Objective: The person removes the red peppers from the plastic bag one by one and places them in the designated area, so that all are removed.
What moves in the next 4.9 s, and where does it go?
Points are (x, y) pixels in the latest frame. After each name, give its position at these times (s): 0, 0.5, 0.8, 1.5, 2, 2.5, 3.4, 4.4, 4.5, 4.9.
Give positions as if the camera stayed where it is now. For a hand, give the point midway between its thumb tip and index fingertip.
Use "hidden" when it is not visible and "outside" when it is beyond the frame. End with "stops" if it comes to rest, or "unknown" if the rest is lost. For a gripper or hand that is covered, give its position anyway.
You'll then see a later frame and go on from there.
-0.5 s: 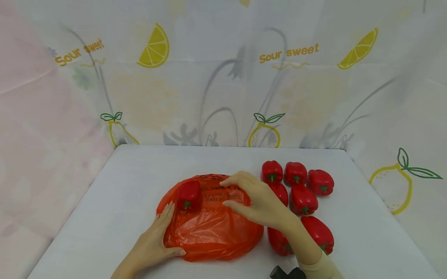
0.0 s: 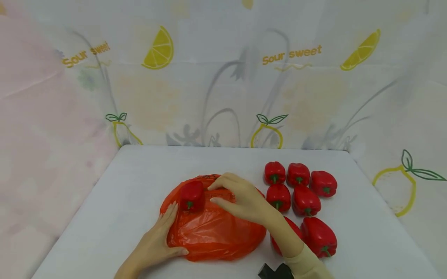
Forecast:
red bell pepper: (192, 196) (192, 196) (192, 196) (191, 197) (195, 201) (201, 199) (220, 193) (247, 195) (250, 195) (256, 197)
right hand: (207, 197) (197, 199) (194, 192) (181, 196) (187, 204) (190, 197) (211, 191) (238, 194) (241, 195) (247, 197)

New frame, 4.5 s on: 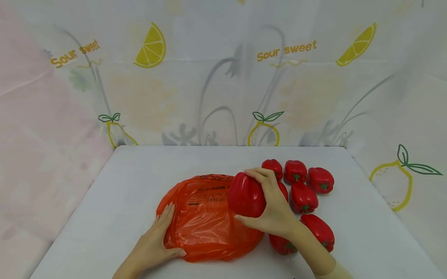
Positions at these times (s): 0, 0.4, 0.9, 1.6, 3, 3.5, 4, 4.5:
red bell pepper: (247, 195) (253, 197) (256, 197) (285, 195) (334, 203) (331, 206) stops
right hand: (237, 195) (244, 197) (247, 197) (279, 193) (324, 204) (321, 207) (322, 206) (318, 196)

